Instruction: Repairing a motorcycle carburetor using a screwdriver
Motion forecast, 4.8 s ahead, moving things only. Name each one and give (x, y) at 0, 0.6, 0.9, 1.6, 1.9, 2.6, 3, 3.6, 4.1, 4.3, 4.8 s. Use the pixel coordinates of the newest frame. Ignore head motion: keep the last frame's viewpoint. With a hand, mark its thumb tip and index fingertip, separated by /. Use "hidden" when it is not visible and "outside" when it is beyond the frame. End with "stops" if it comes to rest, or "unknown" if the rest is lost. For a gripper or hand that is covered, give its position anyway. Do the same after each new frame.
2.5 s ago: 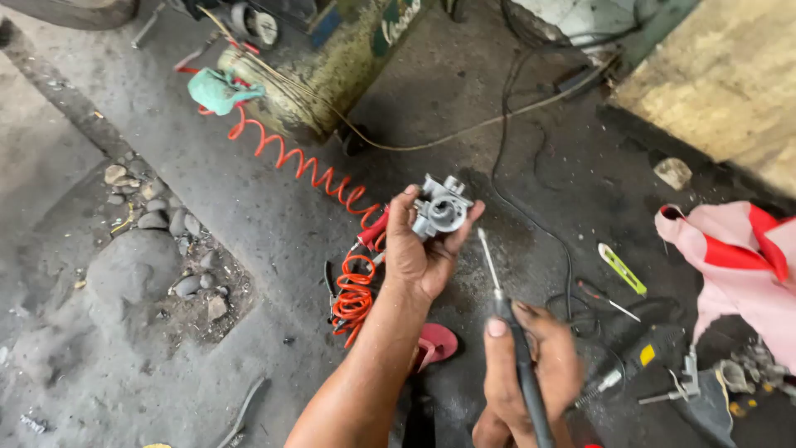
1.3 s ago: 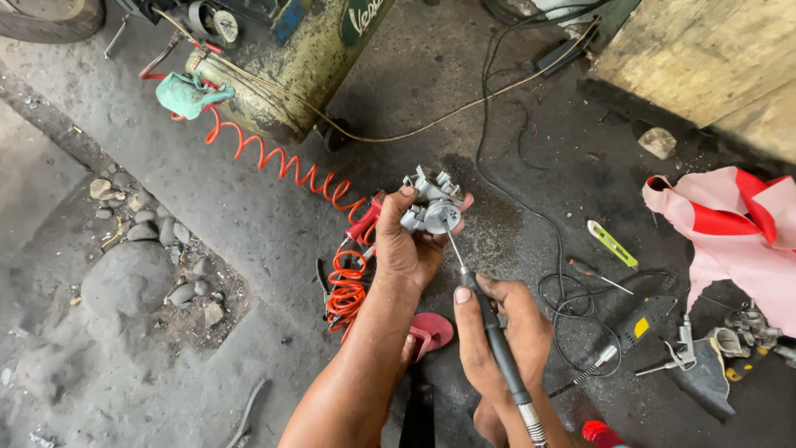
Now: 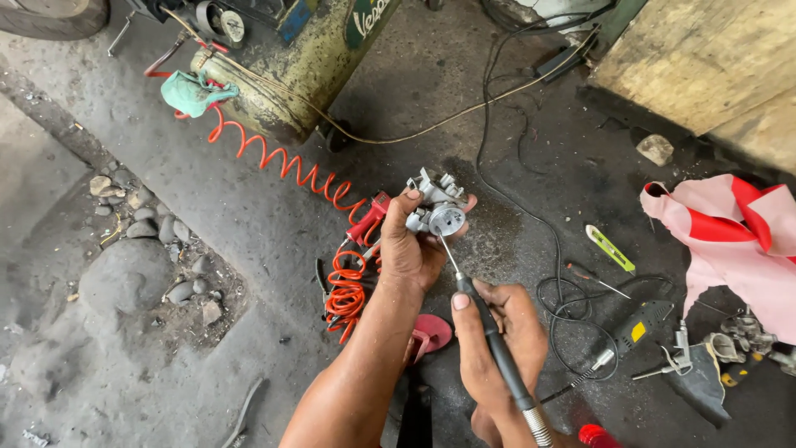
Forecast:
dark gray flexible-shaft rotary tool: (491, 336) (501, 332) (488, 336) (481, 337) (489, 332) (523, 335) (506, 334) stops
left hand: (420, 195)/(433, 186) (420, 194)/(424, 186) (420, 196)/(430, 186) (417, 193)/(438, 185) (418, 189)/(431, 182) (415, 178)/(431, 187) (430, 185)/(442, 193) stops
right hand: (462, 298)/(475, 295) (473, 294)/(488, 289) (458, 302)/(472, 293) (453, 302)/(469, 295) (460, 298)/(475, 288) (494, 292)/(507, 289) (478, 294)/(489, 290) (477, 293)/(488, 288) (472, 295)/(486, 291) stops

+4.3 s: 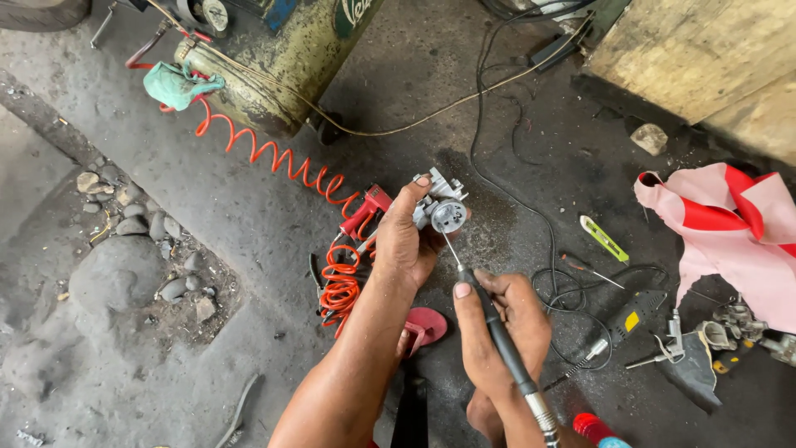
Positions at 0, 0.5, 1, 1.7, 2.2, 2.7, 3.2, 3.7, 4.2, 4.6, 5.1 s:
silver metal carburetor body: (442, 204) (440, 202) (441, 201) (440, 204) (442, 205) (445, 205) (444, 205) (445, 202) (444, 203) (444, 203) (421, 210)
dark gray flexible-shaft rotary tool: (495, 326) (495, 329) (499, 322) (515, 320) (499, 327) (500, 329) (499, 326) (496, 328) (503, 327) (510, 335) (495, 336)
left hand: (426, 179)/(438, 184) (424, 178)/(439, 183) (426, 179)/(431, 181) (428, 180)/(420, 187) (428, 183)/(440, 186) (430, 185)/(441, 187) (428, 184)/(440, 186) (429, 181)/(436, 183) (427, 180)/(434, 185) (429, 176)/(440, 187) (409, 177)/(426, 195)
right hand: (464, 287)/(479, 283) (464, 291)/(478, 285) (468, 285)/(484, 281) (482, 279)/(494, 281) (468, 289)/(481, 285) (469, 290)/(483, 288) (468, 287)/(483, 281) (466, 290)/(482, 287) (473, 290)/(489, 284) (477, 296)/(492, 285) (464, 301)/(480, 288)

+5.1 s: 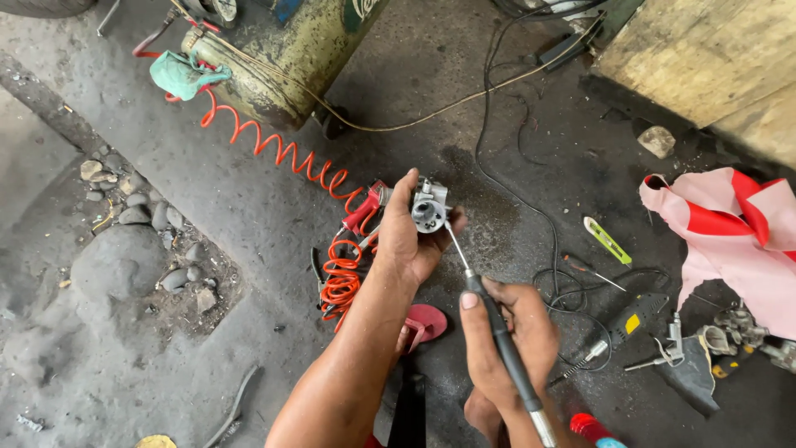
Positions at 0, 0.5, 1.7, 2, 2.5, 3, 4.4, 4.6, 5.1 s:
dark gray flexible-shaft rotary tool: (500, 335) (475, 332) (469, 333) (474, 329) (471, 331) (473, 331) (465, 335) (465, 334) (473, 329)
left hand: (416, 172)/(433, 192) (413, 177)/(428, 190) (390, 183)/(421, 189) (389, 184)/(418, 188) (388, 185)/(415, 187) (387, 185)/(416, 187) (382, 183)/(408, 185) stops
right hand: (470, 299)/(486, 286) (445, 294)/(459, 288) (438, 296)/(454, 297) (444, 292)/(456, 290) (440, 295)/(453, 292) (442, 295)/(455, 295) (434, 299)/(448, 294) (434, 300)/(450, 296) (443, 294)/(455, 289)

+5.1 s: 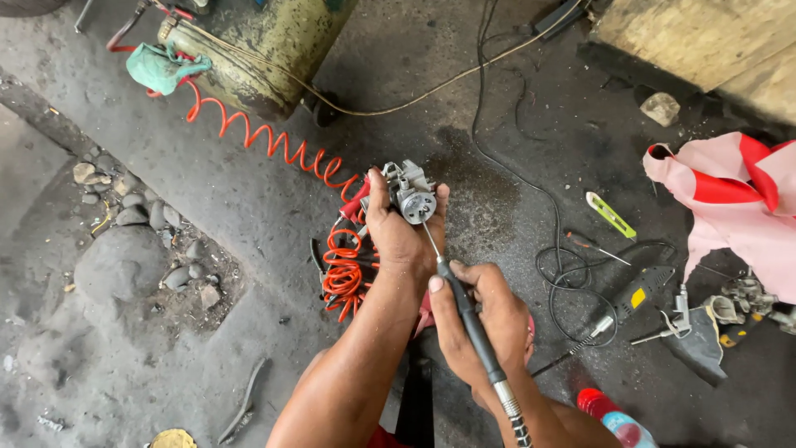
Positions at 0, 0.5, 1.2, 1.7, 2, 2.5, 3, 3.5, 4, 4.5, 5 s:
silver metal carburetor body: (413, 194) (417, 197) (418, 197) (418, 197) (414, 196) (414, 197) (412, 196) (411, 195) (416, 190) (416, 188) (430, 191)
dark gray flexible-shaft rotary tool: (470, 317) (467, 316) (465, 314) (468, 312) (465, 318) (464, 324) (462, 326) (460, 328) (514, 315) (477, 316) (477, 312)
left hand: (370, 171)/(397, 173) (375, 173)/(405, 173) (377, 174)/(407, 175) (378, 172)/(409, 175) (370, 171)/(405, 175) (372, 173)/(398, 174) (371, 172)/(398, 173) (368, 171)/(394, 172) (400, 170)/(409, 173) (400, 159)/(408, 171) (419, 161)/(425, 173)
right hand: (438, 283)/(451, 277) (434, 281)/(446, 276) (433, 280)/(448, 273) (436, 279)/(450, 270) (432, 285)/(445, 280) (430, 288)/(444, 287) (427, 292)/(442, 285) (424, 294)/(440, 286) (483, 275)/(500, 266) (444, 281)/(459, 271) (444, 278)/(457, 272)

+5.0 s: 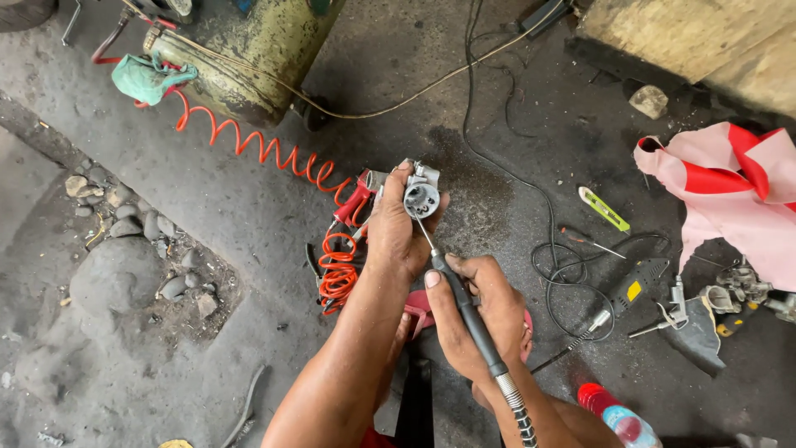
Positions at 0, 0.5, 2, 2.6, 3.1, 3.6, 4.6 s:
dark gray flexible-shaft rotary tool: (468, 311) (469, 313) (476, 308) (508, 316) (495, 321) (478, 311) (476, 311)
left hand: (407, 162)/(413, 173) (406, 164)/(410, 171) (423, 169)/(416, 172) (409, 173)/(417, 174) (414, 169)/(398, 178) (433, 176)/(414, 178) (433, 175)/(415, 177)
right hand: (433, 278)/(447, 272) (435, 279)/(448, 268) (443, 276)/(460, 269) (475, 275)/(490, 266) (462, 284)/(477, 275) (446, 272)/(459, 269) (443, 275)/(457, 273)

